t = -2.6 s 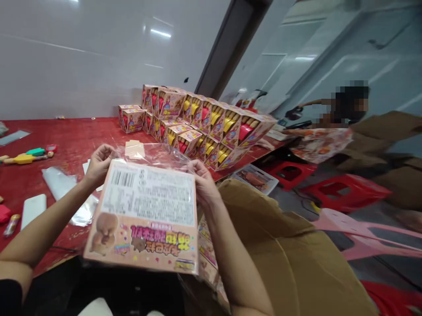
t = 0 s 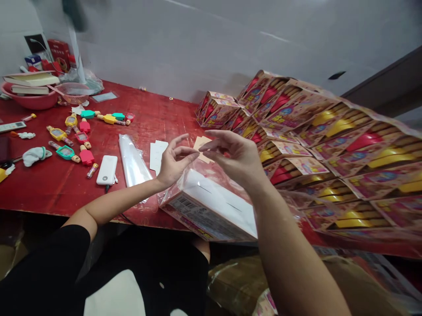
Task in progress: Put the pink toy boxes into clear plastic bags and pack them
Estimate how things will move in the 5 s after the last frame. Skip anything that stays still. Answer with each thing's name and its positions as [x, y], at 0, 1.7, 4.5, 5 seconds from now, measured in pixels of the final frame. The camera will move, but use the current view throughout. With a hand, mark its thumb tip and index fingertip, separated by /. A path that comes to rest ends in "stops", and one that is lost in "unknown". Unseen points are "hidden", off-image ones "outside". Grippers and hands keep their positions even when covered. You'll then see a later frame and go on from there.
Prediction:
pink toy box: [210, 207] [214, 207] outside [318, 302]
clear plastic bag: [212, 197] [224, 197] outside [324, 306]
left hand: [201, 154]/[188, 135] [214, 199]/[217, 193] [264, 250]/[274, 232] [256, 257]/[276, 239]

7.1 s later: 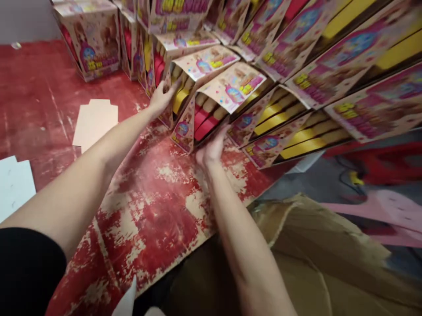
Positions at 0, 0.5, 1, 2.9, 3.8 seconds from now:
pink box of red toys: [221, 105] [115, 195] [97, 242] [131, 231] [131, 231]
pink box of yellow toys: [191, 81] [96, 129] stops
right hand: [227, 133]/[223, 115] [161, 231]/[180, 182] [158, 227]/[159, 189] unknown

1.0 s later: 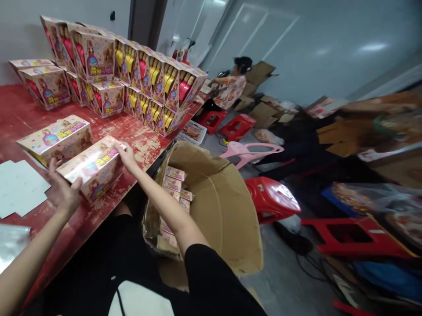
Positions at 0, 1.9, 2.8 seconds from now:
pink box of red toys: [94, 169] [108, 159] [108, 159]
clear plastic bag: hidden [57, 290] [110, 240]
right hand: [114, 136]/[114, 139] [81, 245]/[81, 242] [151, 206]/[142, 209]

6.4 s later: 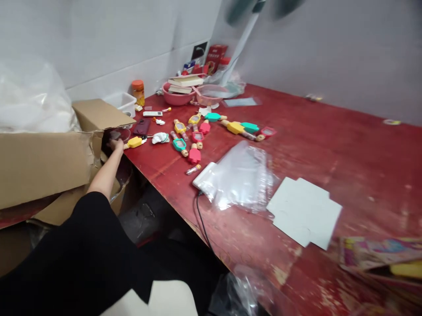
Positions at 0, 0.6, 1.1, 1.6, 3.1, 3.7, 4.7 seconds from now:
left hand: [123, 134]/[118, 136] outside unknown

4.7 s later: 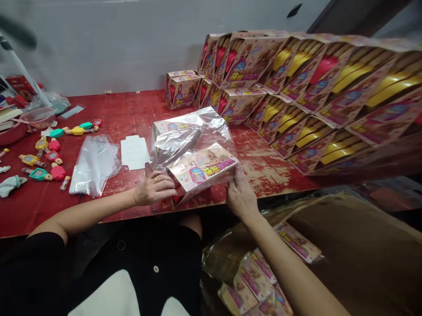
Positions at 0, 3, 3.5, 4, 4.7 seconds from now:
pink box of red toys: [201, 173] [195, 173] [190, 177] stops
clear plastic bag: [190, 140] [206, 160] [197, 165] stops
clear plastic bowl: outside outside outside outside [421, 170]
left hand: [170, 194]/[176, 196] [168, 162]/[163, 167] unknown

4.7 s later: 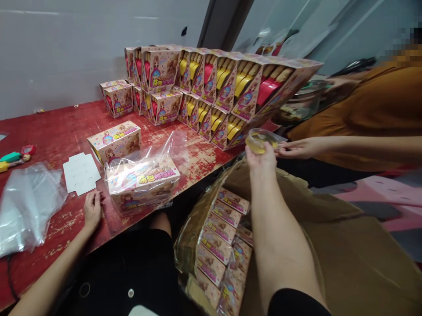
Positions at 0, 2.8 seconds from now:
clear plastic bowl: [264, 141] outside
left hand: [99, 193]/[102, 194] outside/[1, 293]
right hand: [266, 140]/[263, 139] [60, 292]/[61, 270]

